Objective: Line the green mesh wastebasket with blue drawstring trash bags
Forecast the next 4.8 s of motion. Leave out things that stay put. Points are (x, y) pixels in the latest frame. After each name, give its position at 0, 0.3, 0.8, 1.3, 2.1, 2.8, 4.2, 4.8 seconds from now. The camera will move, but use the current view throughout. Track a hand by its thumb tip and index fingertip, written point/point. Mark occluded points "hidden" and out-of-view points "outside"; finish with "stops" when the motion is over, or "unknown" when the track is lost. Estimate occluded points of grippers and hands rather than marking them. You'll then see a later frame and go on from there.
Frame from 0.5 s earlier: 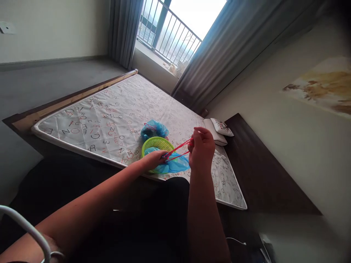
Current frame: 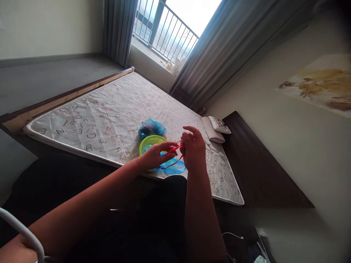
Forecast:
blue drawstring trash bag: (170, 165) (169, 165) (168, 165) (167, 167) (164, 169) (164, 166) (156, 162) (152, 162)
left hand: (175, 156)/(177, 148) (174, 150)/(175, 150) (172, 153)/(174, 154) (177, 164)/(174, 166) (172, 159)/(168, 163) (170, 156)/(172, 165) (164, 146)/(163, 149) (163, 150)/(160, 155)
right hand: (183, 131)/(184, 127) (192, 133)/(191, 127) (187, 137)/(190, 131) (182, 139)/(186, 134) (171, 143)/(169, 146) (186, 136)/(183, 142) (163, 158)/(164, 157) (159, 156)/(159, 151)

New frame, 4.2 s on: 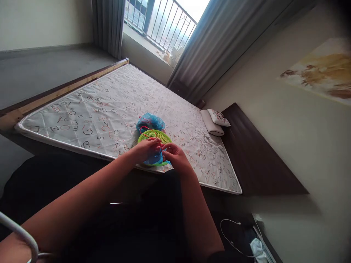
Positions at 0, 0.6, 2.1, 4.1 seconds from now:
blue drawstring trash bag: (155, 156) (151, 156) (159, 157) (120, 121)
left hand: (162, 139)/(161, 143) (161, 143)/(158, 149) (169, 147)/(169, 149) (138, 158)/(138, 154)
right hand: (161, 152)/(162, 151) (157, 150)/(157, 145) (170, 137)/(163, 139) (171, 140)/(172, 141)

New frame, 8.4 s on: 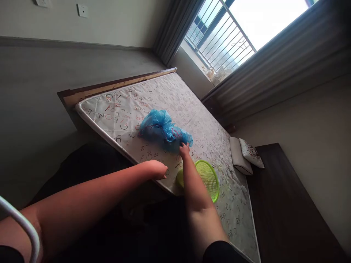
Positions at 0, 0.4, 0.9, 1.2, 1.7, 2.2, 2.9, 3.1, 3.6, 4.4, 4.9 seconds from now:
blue drawstring trash bag: (180, 139) (178, 149) (175, 175) (175, 173) (174, 178) (176, 175) (174, 175) (176, 176) (177, 174) (179, 175) (175, 176)
left hand: (165, 180)/(165, 174) (168, 163)/(168, 160) (173, 167)/(166, 163) (164, 159)/(160, 156) (172, 165)/(170, 164) (172, 162)/(169, 161) (167, 160)/(170, 158) (170, 166)/(173, 163) (170, 148)/(168, 149) (163, 134)/(164, 133) (166, 169)/(162, 162)
right hand: (180, 146)/(180, 142) (180, 157)/(179, 153) (176, 168)/(176, 168) (184, 167)/(185, 167) (181, 169)/(180, 162) (186, 166)/(183, 164) (173, 167)/(171, 166) (175, 166)/(173, 166) (196, 164)/(197, 165) (206, 169)/(208, 163) (192, 166)/(198, 159)

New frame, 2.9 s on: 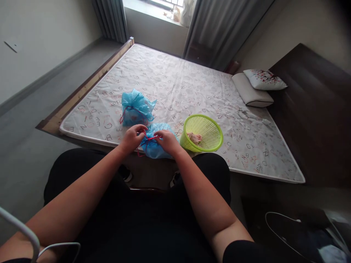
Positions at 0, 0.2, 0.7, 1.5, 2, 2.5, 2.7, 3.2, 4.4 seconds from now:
blue drawstring trash bag: (157, 142) (157, 142) (155, 140) (157, 140) (157, 143) (157, 142) (157, 141) (156, 141) (156, 132)
left hand: (144, 133)/(147, 130) (148, 137)/(151, 133) (135, 121)/(138, 123) (118, 111)/(123, 111) (149, 142)/(145, 137) (144, 127)/(137, 120) (149, 132)/(135, 119) (149, 134)/(137, 117) (139, 128)/(140, 117)
right hand: (155, 137)/(153, 136) (156, 135)/(154, 136) (175, 123)/(178, 123) (184, 122)/(187, 115) (170, 126)/(174, 117) (160, 137)/(158, 138) (161, 131)/(160, 130) (158, 128)/(162, 128) unknown

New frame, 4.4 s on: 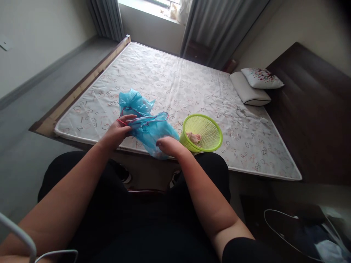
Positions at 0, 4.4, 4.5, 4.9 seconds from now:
blue drawstring trash bag: (155, 133) hidden (142, 138) (150, 142)
black cloth item: hidden (195, 101) (188, 111) (188, 111)

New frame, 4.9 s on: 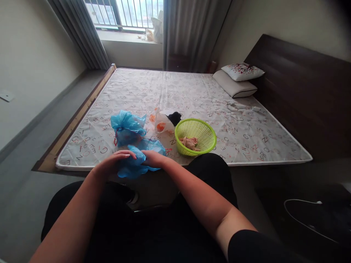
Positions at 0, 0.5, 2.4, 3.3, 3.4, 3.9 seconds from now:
blue drawstring trash bag: (128, 126) (128, 126) (126, 129) (126, 138) stops
blue drawstring trash bag: (140, 159) (151, 144) (162, 142) stops
left hand: (131, 157)/(133, 159) (136, 151)/(133, 143) (115, 129)/(113, 130) (120, 152)/(119, 149) (128, 154)/(125, 150) (124, 149)/(121, 147)
right hand: (138, 164)/(134, 161) (155, 141)/(164, 130) (142, 153)/(140, 155) (128, 155)/(129, 152) (129, 156)/(129, 153) (145, 149)/(143, 149)

